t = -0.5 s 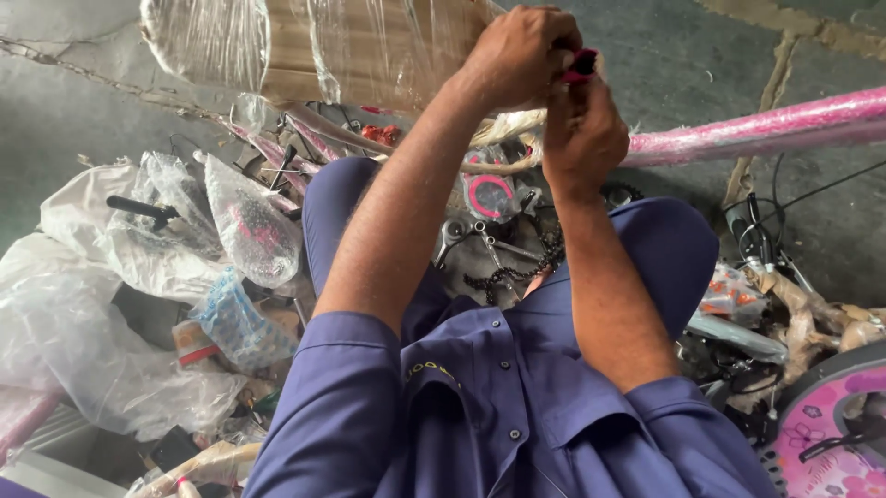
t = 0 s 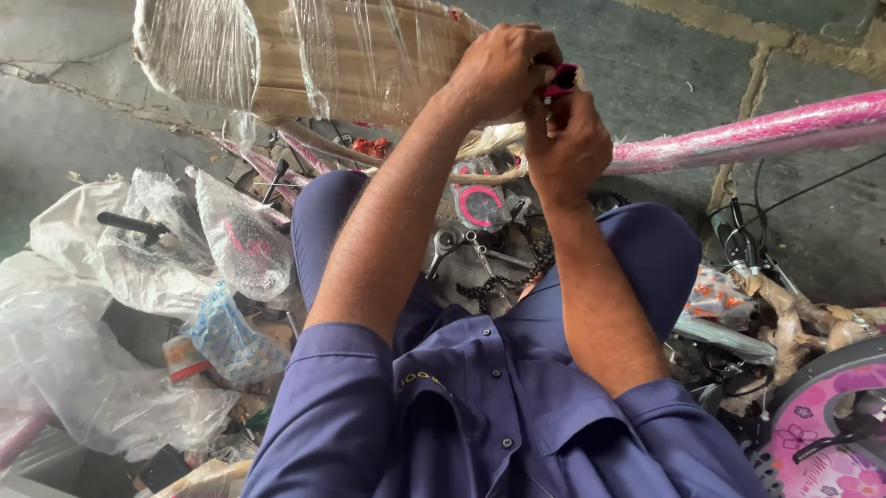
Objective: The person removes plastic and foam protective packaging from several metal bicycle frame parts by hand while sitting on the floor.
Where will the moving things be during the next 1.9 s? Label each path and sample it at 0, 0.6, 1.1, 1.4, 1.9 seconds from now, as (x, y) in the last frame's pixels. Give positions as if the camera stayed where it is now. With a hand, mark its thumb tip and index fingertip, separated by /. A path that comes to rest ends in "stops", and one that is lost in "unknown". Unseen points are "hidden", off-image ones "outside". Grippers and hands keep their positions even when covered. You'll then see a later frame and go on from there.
right hand: (542, 91)/(553, 94) (543, 93)/(557, 91) (597, 90)/(575, 79) (602, 83)/(582, 79) (593, 78)/(593, 77)

